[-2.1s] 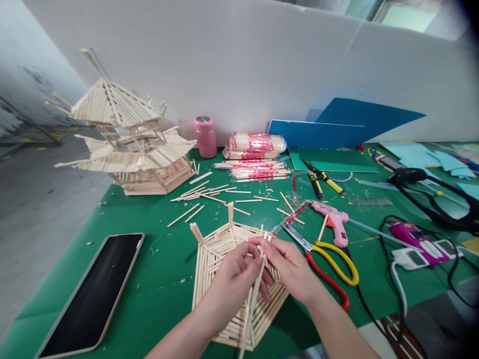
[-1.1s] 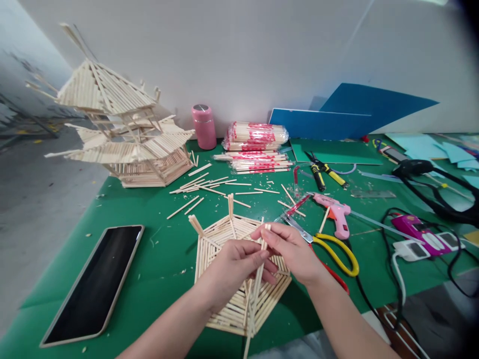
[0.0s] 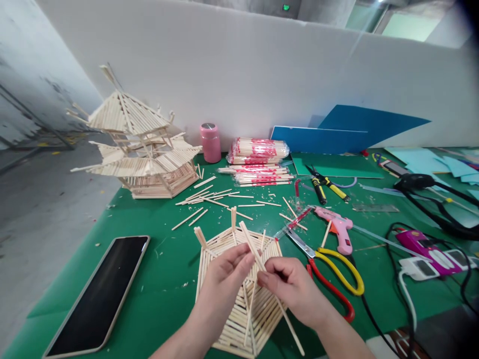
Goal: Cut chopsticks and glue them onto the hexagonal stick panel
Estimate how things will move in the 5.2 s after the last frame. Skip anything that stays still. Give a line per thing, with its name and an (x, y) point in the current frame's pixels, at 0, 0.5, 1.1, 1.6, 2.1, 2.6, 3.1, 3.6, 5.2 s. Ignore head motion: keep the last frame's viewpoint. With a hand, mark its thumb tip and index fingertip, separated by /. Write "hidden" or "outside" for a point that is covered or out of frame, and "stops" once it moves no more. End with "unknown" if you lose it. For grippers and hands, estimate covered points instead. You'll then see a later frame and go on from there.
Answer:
red and yellow handled scissors: (320, 262) (320, 262) (320, 262) (320, 262) (320, 263) (319, 263) (348, 280) (303, 293) (301, 291)
small bunch of wooden chopsticks: (259, 261) (286, 332) (268, 262) (269, 263) (240, 258) (247, 267) (250, 262) (251, 253) (278, 243)
left hand: (255, 258)/(259, 252) (258, 323)/(263, 321) (269, 279)/(267, 308) (268, 278)/(268, 305) (243, 267)/(249, 272) (251, 277)/(255, 284) (253, 269)/(258, 274) (253, 262)/(253, 281) (260, 263)/(267, 243)
right hand: (261, 274)/(277, 290) (262, 328)/(274, 336) (263, 270)/(255, 273) (262, 268)/(258, 282) (332, 276)/(328, 263) (334, 267)/(330, 260) (357, 282)/(339, 270) (302, 323)/(292, 278) (293, 318)/(284, 306)

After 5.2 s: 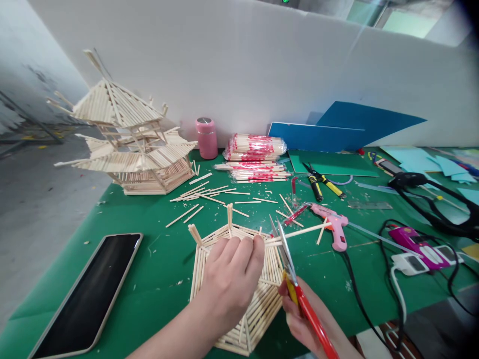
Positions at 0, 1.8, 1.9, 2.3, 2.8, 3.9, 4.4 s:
red and yellow handled scissors: (296, 289) hidden (295, 299) (295, 306) (296, 311) (318, 257) (319, 263)
small bunch of wooden chopsticks: (274, 240) (269, 257) (269, 257) (266, 262) (265, 269) (264, 265) (262, 283)
left hand: (255, 261)/(262, 240) (257, 263)/(262, 277) (260, 263)/(262, 284) (263, 269)/(255, 298) (265, 278)/(259, 301) (265, 272)/(265, 289) (260, 287)/(257, 307)

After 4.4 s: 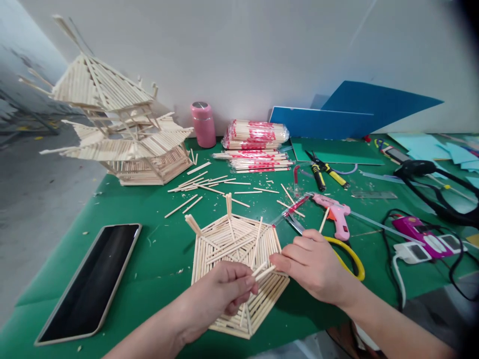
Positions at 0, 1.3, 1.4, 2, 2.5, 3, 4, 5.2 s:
small bunch of wooden chopsticks: (261, 272) (251, 247) (245, 243) (245, 261) (246, 262) (230, 267) (215, 262) (248, 256)
single wooden chopstick: (254, 256) (254, 256) (254, 256) (254, 256) (254, 256) (254, 256) (279, 286) (240, 290)
short chopstick offcut: hidden (275, 239) (287, 221) (256, 266) (255, 267) (253, 204) (256, 206) (256, 206)
left hand: (260, 276)/(256, 296) (245, 259)/(251, 269) (248, 249)/(253, 262) (257, 248)/(262, 252) (259, 248)/(262, 254) (239, 252)/(241, 261) (225, 247)/(228, 251) (258, 244)/(265, 254)
right hand: (282, 265)/(273, 260) (285, 244)/(278, 248) (293, 229)/(284, 232) (260, 236)/(257, 250) (258, 238)/(260, 258) (268, 203)/(266, 196) (278, 234)/(269, 232) (259, 237)/(256, 246)

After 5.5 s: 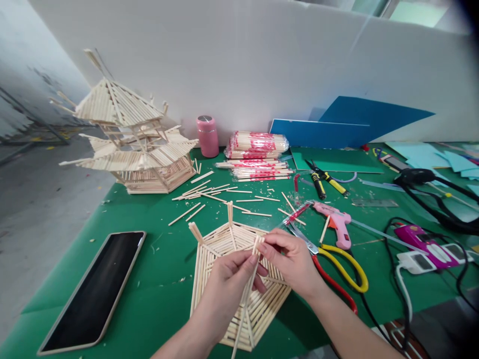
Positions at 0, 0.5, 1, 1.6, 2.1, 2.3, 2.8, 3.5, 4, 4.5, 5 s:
red and yellow handled scissors: (323, 256) (323, 256) (323, 256) (323, 256) (323, 256) (323, 256) (323, 256) (321, 260) (344, 273) (315, 287) (308, 294)
small bunch of wooden chopsticks: (251, 265) (255, 263) (252, 249) (261, 244) (258, 244) (258, 245) (258, 288) (250, 267) (251, 258) (251, 256) (263, 260)
single wooden chopstick: (245, 297) (253, 298) (257, 279) (270, 270) (270, 266) (272, 265) (264, 295) (254, 256) (253, 247) (255, 245) (270, 250)
left hand: (262, 253)/(271, 266) (266, 249)/(273, 264) (259, 232)/(261, 235) (264, 227)/(265, 230) (256, 239)/(263, 238) (252, 278)/(265, 271) (239, 315)/(252, 319) (249, 277)/(252, 303) (255, 263)/(258, 280) (258, 259)/(259, 276) (268, 266)/(269, 288)
right hand: (261, 246)/(260, 256) (258, 237)/(260, 245) (314, 246)/(311, 239) (289, 271)/(285, 267) (268, 264)/(267, 287) (270, 270)/(271, 294) (266, 308)/(274, 316) (342, 273)/(338, 262) (360, 279)/(344, 263) (316, 326)/(304, 273) (317, 342)/(296, 282)

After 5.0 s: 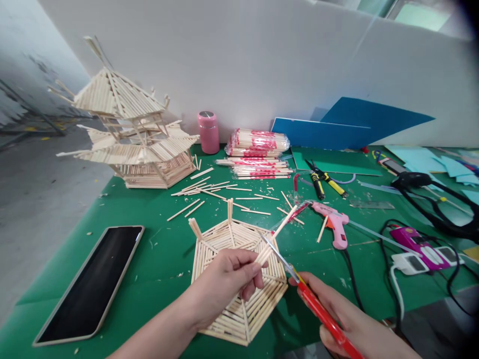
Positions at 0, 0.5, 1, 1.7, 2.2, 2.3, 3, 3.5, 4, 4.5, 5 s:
red and yellow handled scissors: (305, 291) (309, 295) (307, 298) (307, 308) (303, 311) (303, 311) (300, 299) (295, 296) (294, 299) (314, 283) (318, 259)
small bunch of wooden chopsticks: (262, 257) (263, 262) (262, 263) (266, 267) (267, 269) (266, 270) (268, 255) (270, 248) (270, 251) (248, 236) (271, 279)
single wooden chopstick: (269, 247) (272, 250) (272, 252) (276, 256) (277, 259) (277, 260) (288, 250) (286, 244) (284, 244) (259, 226) (279, 273)
left hand: (266, 264)/(267, 285) (266, 268)/(262, 295) (262, 270)/(258, 291) (267, 276)/(258, 298) (263, 277)/(251, 302) (263, 279)/(250, 304) (249, 272)/(261, 254) (254, 262)/(261, 243) (255, 266)/(263, 246) (244, 239)/(248, 248) (265, 281)/(252, 305)
right hand: (313, 338)/(293, 279) (312, 324)/(296, 287) (307, 292)/(303, 317) (309, 335)/(296, 312) (302, 342)/(289, 302) (300, 342)/(288, 309) (296, 331)/(283, 307) (296, 328)/(279, 315) (279, 317)/(272, 314) (311, 294)/(305, 275) (300, 273)/(286, 262)

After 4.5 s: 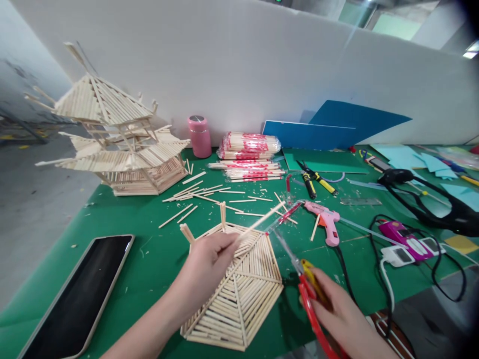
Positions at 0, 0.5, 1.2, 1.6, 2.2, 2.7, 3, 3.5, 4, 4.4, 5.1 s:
red and yellow handled scissors: (307, 281) (307, 267) stops
small bunch of wooden chopsticks: (241, 239) (264, 281) (253, 275) (251, 293) (233, 266) (240, 265) (222, 249) (237, 251) (239, 252) hidden hidden
single wooden chopstick: (251, 228) (273, 275) (259, 264) (258, 286) hidden hidden hidden hidden hidden hidden hidden
left hand: (237, 242)/(241, 251) (259, 284)/(247, 309) (252, 275)/(242, 298) (250, 299)/(234, 319) (243, 252)/(243, 262) (248, 256)/(249, 259) (224, 256)/(229, 257) (231, 254)/(236, 252) (235, 256)/(235, 250) (232, 256)/(234, 248) (231, 257)/(235, 249)
right hand: (305, 293)/(300, 275) (293, 273)/(279, 263) (268, 263)/(262, 259) (266, 289)/(268, 298) (261, 217)/(255, 217) (255, 238)/(247, 234) (274, 248)/(267, 245) (269, 253)/(262, 249) (284, 226)/(279, 220) (265, 196)/(261, 193) (252, 179)/(250, 173)

